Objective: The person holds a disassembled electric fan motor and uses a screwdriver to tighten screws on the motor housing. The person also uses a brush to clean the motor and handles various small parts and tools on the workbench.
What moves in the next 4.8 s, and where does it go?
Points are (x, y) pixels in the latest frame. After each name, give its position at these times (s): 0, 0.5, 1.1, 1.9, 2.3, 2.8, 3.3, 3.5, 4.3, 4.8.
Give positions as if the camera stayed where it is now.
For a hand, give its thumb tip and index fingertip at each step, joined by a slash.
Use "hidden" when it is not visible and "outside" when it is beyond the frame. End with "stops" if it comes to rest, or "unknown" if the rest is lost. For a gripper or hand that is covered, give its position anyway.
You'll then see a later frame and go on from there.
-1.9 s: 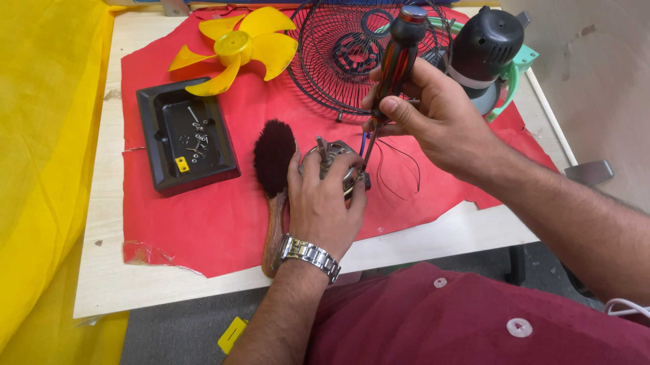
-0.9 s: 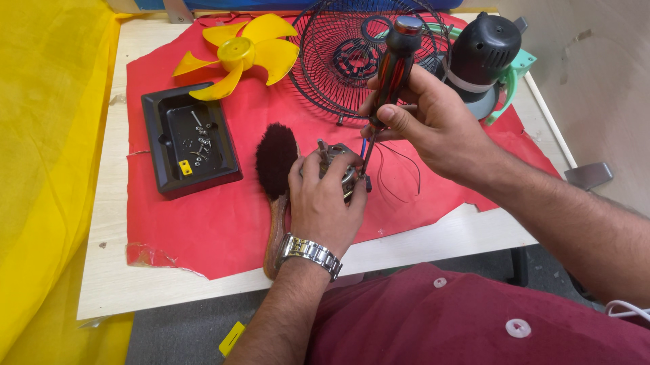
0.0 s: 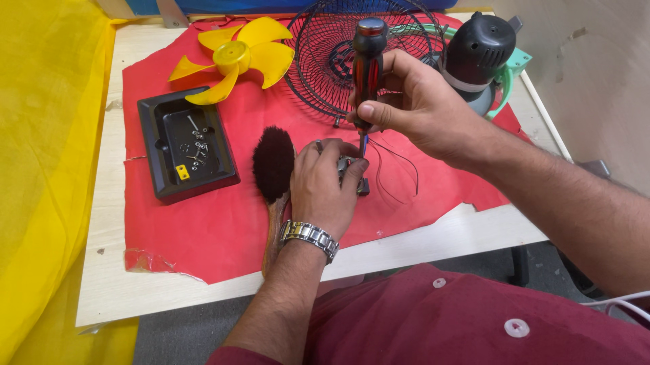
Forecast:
black and red screwdriver: (367, 89) (368, 90) (371, 102) (397, 108) (397, 124) (399, 121) (388, 111) (385, 113) (374, 106) (371, 101)
left hand: (364, 164)/(352, 157) (358, 165)/(356, 157) (369, 168)/(356, 159) (377, 171)/(363, 165) (381, 176)/(361, 168) (381, 176)/(364, 166) (377, 172)/(360, 165) (375, 172)/(356, 166) (366, 166)/(359, 165) (367, 166)/(361, 161)
right hand: (363, 107)/(361, 81) (375, 97)/(360, 58) (373, 117)/(369, 58) (411, 116)/(397, 74) (410, 133)/(409, 98) (404, 133)/(399, 95) (391, 119)/(372, 86) (380, 123)/(375, 90) (369, 113)/(376, 72) (375, 104)/(357, 76)

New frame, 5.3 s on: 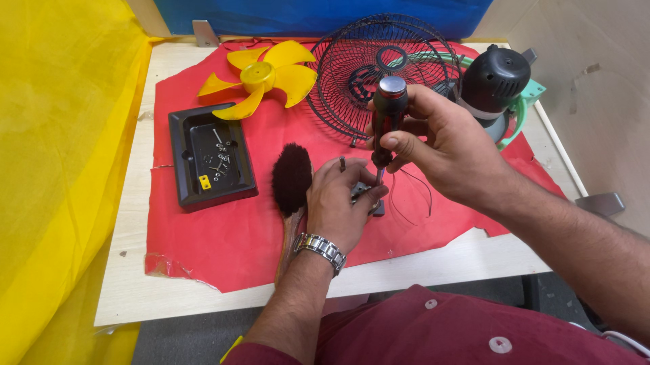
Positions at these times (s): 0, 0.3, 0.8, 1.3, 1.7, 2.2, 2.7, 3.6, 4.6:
black and red screwdriver: (386, 130) (388, 127) (396, 123) (404, 126) (401, 121) (400, 120) (400, 118) (404, 120) (410, 121)
left hand: (385, 190)/(371, 184) (383, 190)/(374, 184) (385, 190)/(378, 185) (384, 190)/(377, 184) (383, 185)/(376, 180) (384, 188)/(382, 181) (381, 188)/(384, 183) stops
right hand: (387, 138)/(378, 110) (386, 137)/(388, 110) (389, 131)/(403, 102) (400, 134)/(403, 101) (401, 135)/(394, 108) (389, 133)/(394, 100) (393, 131)/(391, 109) (389, 130)/(416, 108) (384, 130)/(428, 114)

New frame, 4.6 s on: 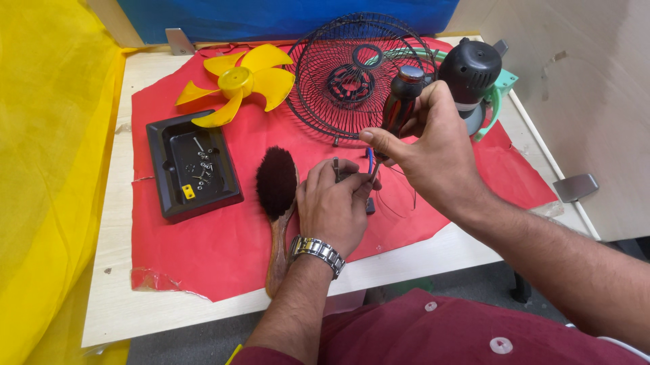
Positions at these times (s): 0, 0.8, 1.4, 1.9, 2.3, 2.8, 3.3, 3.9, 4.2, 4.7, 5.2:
black and red screwdriver: (393, 120) (366, 175) (378, 182) (377, 184) (371, 182) (375, 177) (424, 163) (387, 122) (379, 122) stops
metal fan motor with wires: (349, 187) (329, 199) (340, 196) (346, 195) (346, 195) (346, 194) (350, 183) (352, 182) (352, 183) stops
star-shaped brass washer: hidden hidden hidden hidden (230, 177) (202, 187) stops
left hand: (368, 186)/(372, 185) (316, 210)/(310, 180) (310, 224)/(308, 209) (304, 198)/(301, 189) (239, 180)/(214, 177) (337, 202)/(323, 177) (360, 211)/(344, 171) (352, 214)/(340, 194) (350, 213)/(340, 197) (351, 210)/(341, 197) (359, 198)/(347, 185)
right hand: (368, 130)/(411, 111) (354, 204)/(351, 171) (363, 204)/(357, 167) (354, 222)/(367, 173) (354, 221)/(365, 174) (358, 215)/(359, 171) (408, 130)/(401, 134) (401, 96)/(390, 81) (392, 98)/(381, 82) (387, 97)/(379, 84) (367, 119)/(382, 90)

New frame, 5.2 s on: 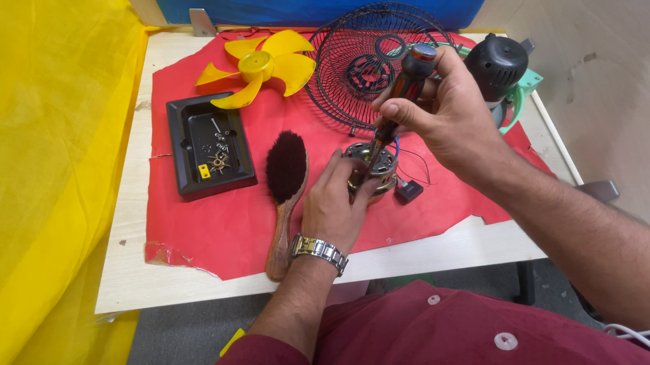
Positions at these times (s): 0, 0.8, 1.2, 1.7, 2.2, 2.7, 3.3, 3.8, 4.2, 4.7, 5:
black and red screwdriver: (396, 109) (377, 108) (366, 113) (366, 111) (366, 122) (378, 125) (359, 119) (358, 116) (346, 118) stops
left hand: (372, 183)/(360, 170) (355, 182)/(351, 171) (356, 186)/(348, 172) (353, 184)/(346, 175) (356, 183)/(347, 180) (356, 184)/(348, 182) (356, 184)/(346, 181) (357, 182)/(345, 184) (361, 182)/(347, 182) (355, 177)/(347, 177) (357, 178)/(345, 176)
right hand: (387, 101)/(404, 72) (376, 112)/(386, 72) (370, 113)/(366, 76) (376, 110)/(356, 66) (373, 126)/(363, 90) (370, 138)/(370, 98) (359, 125)/(338, 90) (348, 124)/(351, 96) (350, 129)/(341, 96) (349, 123)/(332, 99) (338, 133)/(339, 101)

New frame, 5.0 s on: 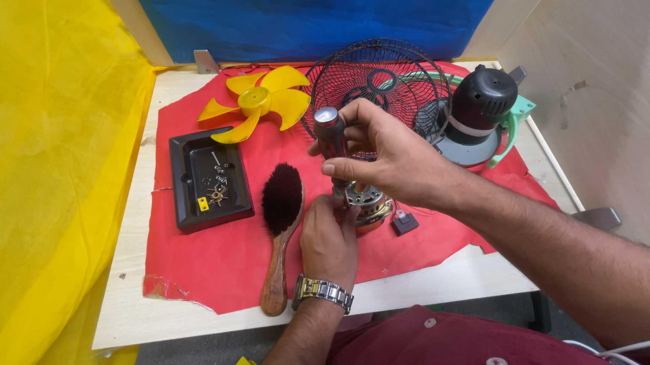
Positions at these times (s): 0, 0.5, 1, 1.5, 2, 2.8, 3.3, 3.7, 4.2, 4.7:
black and red screwdriver: (335, 155) (335, 153) (331, 154) (327, 158) (330, 158) (341, 145) (379, 127) (401, 136) (407, 133) (396, 132)
metal fan motor with wires: (364, 202) (364, 202) (364, 201) (363, 202) (362, 204) (363, 199) (367, 193) (367, 189) (370, 188) (372, 190)
left hand: (353, 206)/(341, 205) (357, 207)/(345, 205) (356, 205)/(339, 201) (349, 207)/(340, 205) (351, 204)/(336, 204) (364, 226)/(340, 184) (358, 217)/(339, 190) (346, 208)/(336, 196) (345, 205)/(340, 200) (346, 206)/(341, 202)
right hand: (330, 167)/(331, 137) (326, 166)/(333, 137) (332, 164)/(324, 138) (325, 158)/(310, 148) (321, 165)/(320, 132) (336, 149)/(334, 122) (384, 120)/(391, 85) (412, 131)/(416, 96) (424, 130)/(418, 102) (411, 117)/(405, 92)

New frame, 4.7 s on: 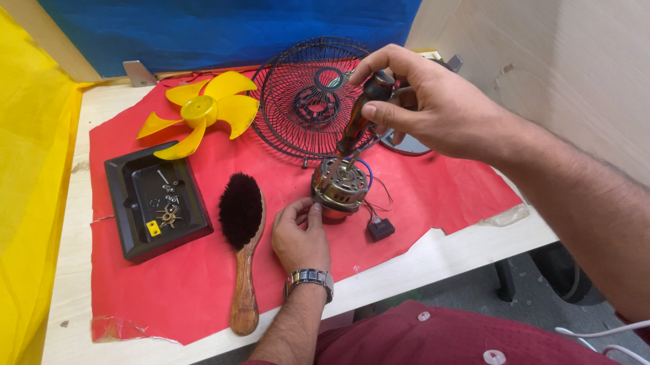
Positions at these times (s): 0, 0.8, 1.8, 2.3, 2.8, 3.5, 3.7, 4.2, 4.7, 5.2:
right hand: (370, 110)/(360, 85) (361, 113)/(349, 90) (341, 130)/(349, 100) (348, 123)/(352, 89) (337, 136)/(358, 108) (351, 118)/(366, 97) (352, 120)/(362, 84) (361, 118)/(360, 92) (342, 122)/(352, 79) (353, 123)/(353, 85)

